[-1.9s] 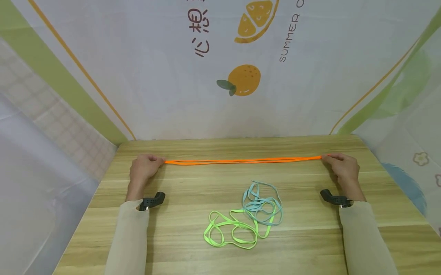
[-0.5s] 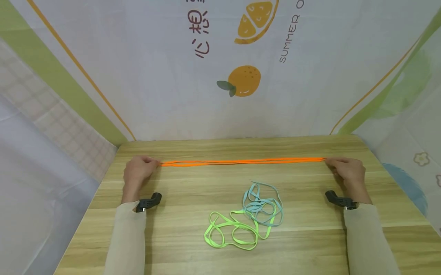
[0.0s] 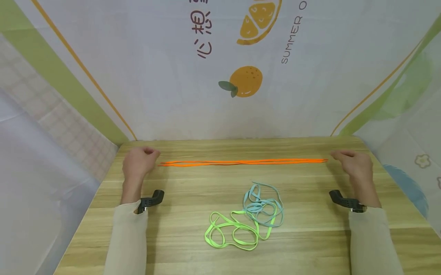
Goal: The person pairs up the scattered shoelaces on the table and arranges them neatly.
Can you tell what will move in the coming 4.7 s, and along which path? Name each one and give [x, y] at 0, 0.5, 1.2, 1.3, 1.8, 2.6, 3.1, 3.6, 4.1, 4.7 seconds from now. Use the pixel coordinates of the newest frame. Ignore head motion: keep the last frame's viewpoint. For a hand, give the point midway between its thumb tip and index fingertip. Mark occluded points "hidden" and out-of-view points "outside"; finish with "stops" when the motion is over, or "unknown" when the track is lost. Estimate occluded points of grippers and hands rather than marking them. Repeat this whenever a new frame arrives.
neon green shoelace: [239, 212] [239, 212] [239, 212] [239, 212] [239, 212] [244, 198] [246, 189] [246, 182] [251, 173] [250, 166]
left hand: [154, 152] [181, 150] [225, 223] [224, 224] [222, 213] [233, 198] [228, 191] [215, 185] [208, 180] [195, 171]
right hand: [330, 153] [300, 148] [247, 193] [247, 194] [243, 205] [247, 201] [258, 192] [273, 185] [292, 172] [301, 164]

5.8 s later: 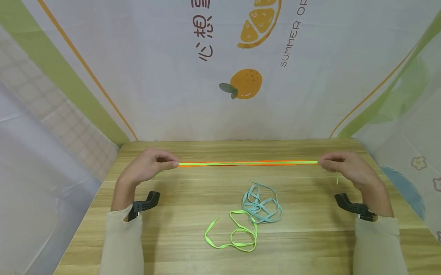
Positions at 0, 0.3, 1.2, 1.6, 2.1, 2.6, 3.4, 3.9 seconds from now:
neon green shoelace: [248, 163] [248, 165] [247, 173] stops
left hand: [175, 164] [170, 166] [161, 174] [161, 178] [165, 181] [163, 181] [162, 181] [159, 181]
right hand: [317, 162] [323, 163] [326, 173] stops

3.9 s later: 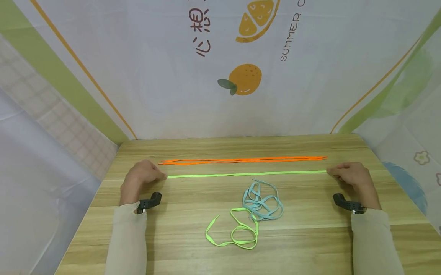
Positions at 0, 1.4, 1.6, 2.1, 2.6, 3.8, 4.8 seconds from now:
neon green shoelace: [236, 231] [236, 231] [236, 231] [236, 231] [236, 230] [236, 232] [233, 212]
left hand: [159, 180] [189, 178] [199, 187] [213, 216] [210, 219] [216, 188] [202, 166]
right hand: [330, 172] [303, 159] [287, 164] [251, 195] [251, 221] [252, 224] [284, 180]

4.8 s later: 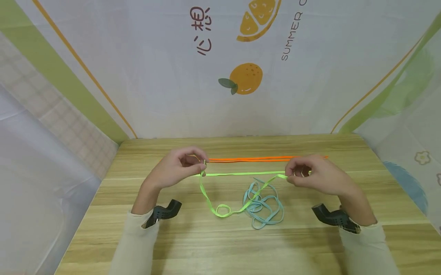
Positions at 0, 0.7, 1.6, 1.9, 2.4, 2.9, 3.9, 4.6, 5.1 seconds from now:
neon green shoelace: [233, 212] [240, 185] [243, 151] [243, 150] [244, 161] [243, 171] [242, 175] stops
left hand: [202, 166] [153, 145] [131, 142] [128, 144] [140, 160] [143, 171] [147, 178] stops
right hand: [285, 180] [323, 162] [347, 156] [349, 156] [340, 163] [332, 172] stops

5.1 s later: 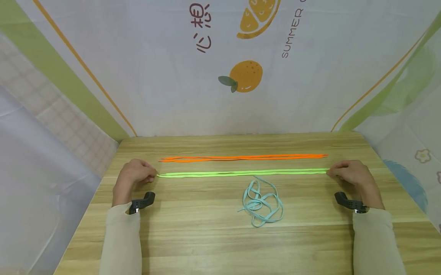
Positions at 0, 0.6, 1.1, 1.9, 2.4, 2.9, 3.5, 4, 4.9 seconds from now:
light blue shoelace: [258, 204] [258, 204] [258, 204] [258, 204] [258, 204] [258, 204] [258, 210] [252, 225] [236, 210]
left hand: [150, 176] [148, 172] [149, 156] [220, 178] [235, 205] [236, 211] [238, 218] [233, 223] [210, 195]
right hand: [329, 171] [335, 169] [336, 157] [291, 162] [264, 179] [257, 184] [258, 183] [250, 199] [235, 216]

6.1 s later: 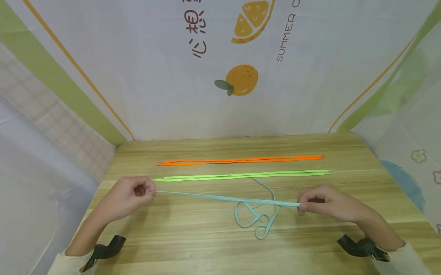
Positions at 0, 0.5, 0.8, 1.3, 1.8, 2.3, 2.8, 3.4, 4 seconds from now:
light blue shoelace: [234, 199] [235, 196] [238, 194] [238, 184] [237, 181] [237, 182] [237, 189] [238, 197] [238, 193]
left hand: [148, 196] [136, 196] [133, 195] [133, 192] [140, 188] [144, 189] [138, 193] [138, 202] [142, 201]
right hand: [299, 212] [329, 205] [339, 198] [330, 184] [320, 180] [317, 181] [322, 188] [325, 195] [324, 190]

